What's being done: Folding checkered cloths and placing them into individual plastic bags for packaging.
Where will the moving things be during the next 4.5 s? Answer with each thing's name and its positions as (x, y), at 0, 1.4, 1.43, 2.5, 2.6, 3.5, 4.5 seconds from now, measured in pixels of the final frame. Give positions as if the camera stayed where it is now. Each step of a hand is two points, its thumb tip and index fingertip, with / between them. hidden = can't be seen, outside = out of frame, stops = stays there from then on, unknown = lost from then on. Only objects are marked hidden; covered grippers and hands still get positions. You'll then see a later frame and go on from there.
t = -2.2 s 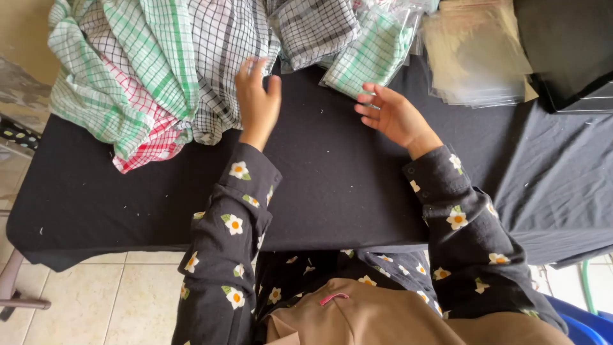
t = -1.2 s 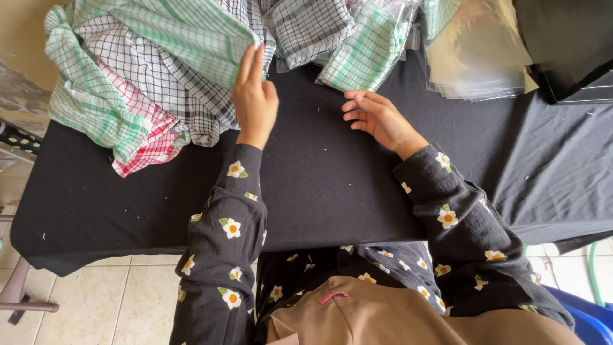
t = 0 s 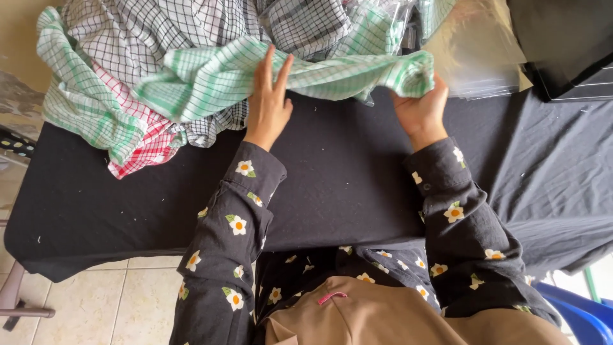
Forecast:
green checkered cloth: (278, 77) (348, 138) (347, 138) (331, 121) (331, 121) (327, 96) (329, 141)
left hand: (286, 96)/(289, 53) (231, 63)/(240, 76) (231, 69)/(238, 76) (232, 77)/(237, 77) (236, 94)/(241, 96) (223, 78)/(232, 82) (187, 142)/(197, 141)
right hand: (421, 67)/(410, 56) (563, 60)/(520, 84) (562, 59)/(521, 79) (431, 71)/(452, 55) (424, 80)/(444, 68) (443, 82)/(450, 50) (498, 127)/(503, 121)

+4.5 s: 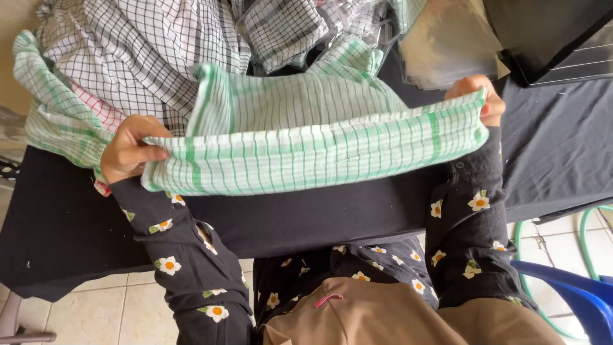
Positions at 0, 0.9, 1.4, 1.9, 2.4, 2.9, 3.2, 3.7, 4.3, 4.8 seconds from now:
green checkered cloth: (311, 139) (293, 135) (292, 134) (303, 116) (282, 130) (278, 130) (272, 134) (271, 134) (292, 122) (292, 105)
bagged green checkered cloth: (347, 58) (347, 58) (334, 63) (391, 50) (402, 64) stops
left hand: (168, 152)/(178, 150) (198, 99)/(193, 97) (202, 105)/(195, 99) (200, 98)/(179, 119) (170, 122)/(171, 125) (179, 101)/(180, 94) (176, 101)/(178, 90) (186, 96)/(183, 107) (179, 89)/(177, 101) (155, 76)/(159, 79)
right hand: (477, 111)/(482, 105) (348, 103)/(357, 95) (365, 71)/(366, 76) (418, 50)/(421, 61) (357, 120)/(360, 114) (346, 123)/(352, 118) (348, 122)/(350, 120) (342, 143)/(346, 139) (383, 87)/(400, 87) (422, 41)/(419, 41)

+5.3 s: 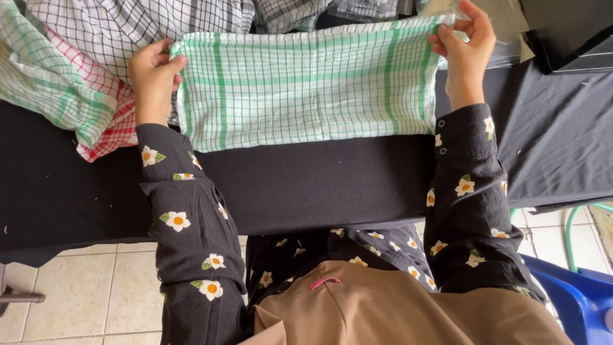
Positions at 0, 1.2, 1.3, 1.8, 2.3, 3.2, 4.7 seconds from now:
green checkered cloth: (308, 86) (310, 80) (310, 79) (308, 80) (307, 79) (291, 88) (335, 83)
left hand: (183, 60)/(172, 40) (170, 66)/(184, 66) (196, 79)/(185, 64) (191, 63)/(182, 70) (202, 73)/(192, 64) (179, 82)/(164, 90) (312, 106)/(301, 65)
right hand: (444, 26)/(460, 4) (413, 73)/(430, 90) (412, 77)/(422, 77) (416, 59)/(426, 58) (323, 109)/(318, 77) (343, 91)/(359, 68) (321, 86)/(321, 57)

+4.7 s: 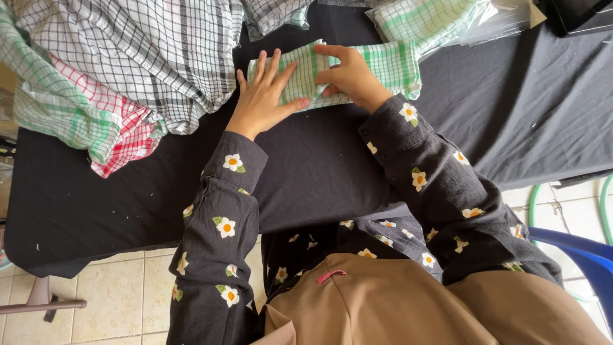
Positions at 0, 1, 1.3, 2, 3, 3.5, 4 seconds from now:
bagged green checkered cloth: (426, 19) (426, 19) (426, 19) (426, 19) (429, 10) (365, 11) (365, 11)
left hand: (309, 101)/(295, 60) (284, 59)/(260, 12) (319, 111)/(329, 63) (318, 108)/(343, 83) (337, 115)/(340, 82) (332, 114)/(346, 99) (332, 115)/(345, 97)
right hand: (316, 79)/(314, 49) (294, 75)/(290, 62) (344, 52)/(310, 53) (386, 11)/outside (398, 48)/(414, 31) (381, 19)/(372, 24) (450, 21)/(449, 28)

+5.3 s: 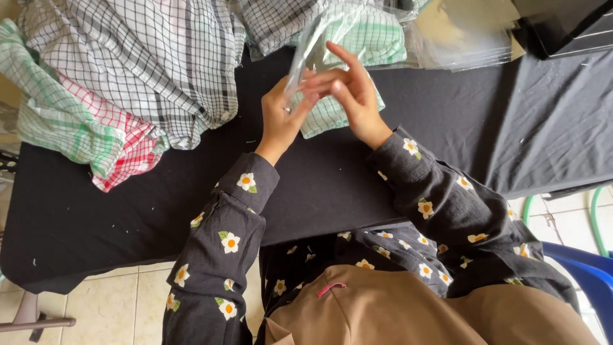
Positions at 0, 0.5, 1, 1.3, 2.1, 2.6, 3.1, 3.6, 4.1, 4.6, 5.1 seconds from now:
green checkered cloth: (335, 103) (335, 103) (335, 103) (326, 100) (338, 109) (326, 140) (316, 138) (316, 123) (318, 106) (316, 109) (303, 81)
clear plastic bag: (316, 53) (288, 75) (293, 70) (280, 66) (273, 64) (278, 56) (289, 59) (283, 50) (276, 49) (285, 55) (275, 51)
left hand: (316, 94)/(312, 73) (254, 79)/(276, 76) (299, 87)/(287, 58) (263, 68)/(250, 48) (254, 68)/(243, 47) (255, 65)/(261, 58) (277, 79)/(290, 70) (269, 72)/(287, 60) (259, 65)/(280, 49) (293, 91)/(279, 48) (269, 70)/(247, 37)
right hand: (333, 85)/(327, 44) (321, 92)/(328, 45) (318, 85)/(335, 40) (321, 94)/(318, 71) (329, 111)/(341, 93) (319, 111)/(307, 127) (310, 108)/(302, 123) (319, 91)/(306, 104) (327, 75)/(318, 83) (324, 80)/(317, 90) (320, 93)/(317, 83)

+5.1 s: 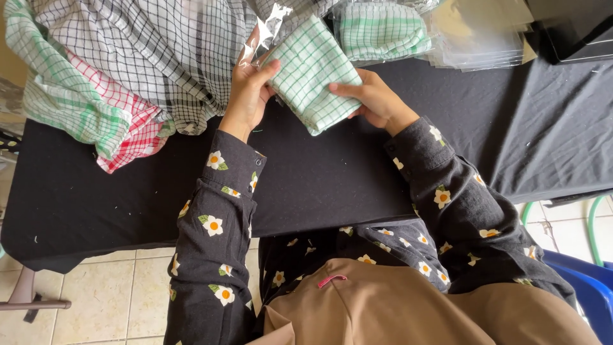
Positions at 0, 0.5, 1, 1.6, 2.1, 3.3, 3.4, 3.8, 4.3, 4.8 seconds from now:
green checkered cloth: (314, 75) (309, 62) (312, 55) (314, 52) (317, 50) (316, 52) (315, 52) (310, 54) (312, 48) (313, 48)
clear plastic bag: (287, 43) (263, 42) (286, 40) (290, 40) (303, 41) (302, 44) (302, 44) (300, 44) (302, 44) (306, 51)
left hand: (281, 62)/(260, 28) (273, 58)/(241, 29) (287, 62)/(258, 25) (267, 53)/(271, 36) (309, 82)/(313, 59) (287, 62)/(291, 67) (286, 62)/(292, 57) (279, 57)/(284, 55) (288, 61)/(292, 53) (302, 70)/(303, 65)
right hand: (330, 88)/(327, 79) (327, 84)/(318, 75) (332, 84)/(327, 68) (346, 66)/(331, 56) (351, 63)/(330, 52) (348, 63)/(328, 52) (346, 65)/(328, 55) (321, 107)/(324, 62) (340, 72)/(331, 50) (345, 68)/(330, 52)

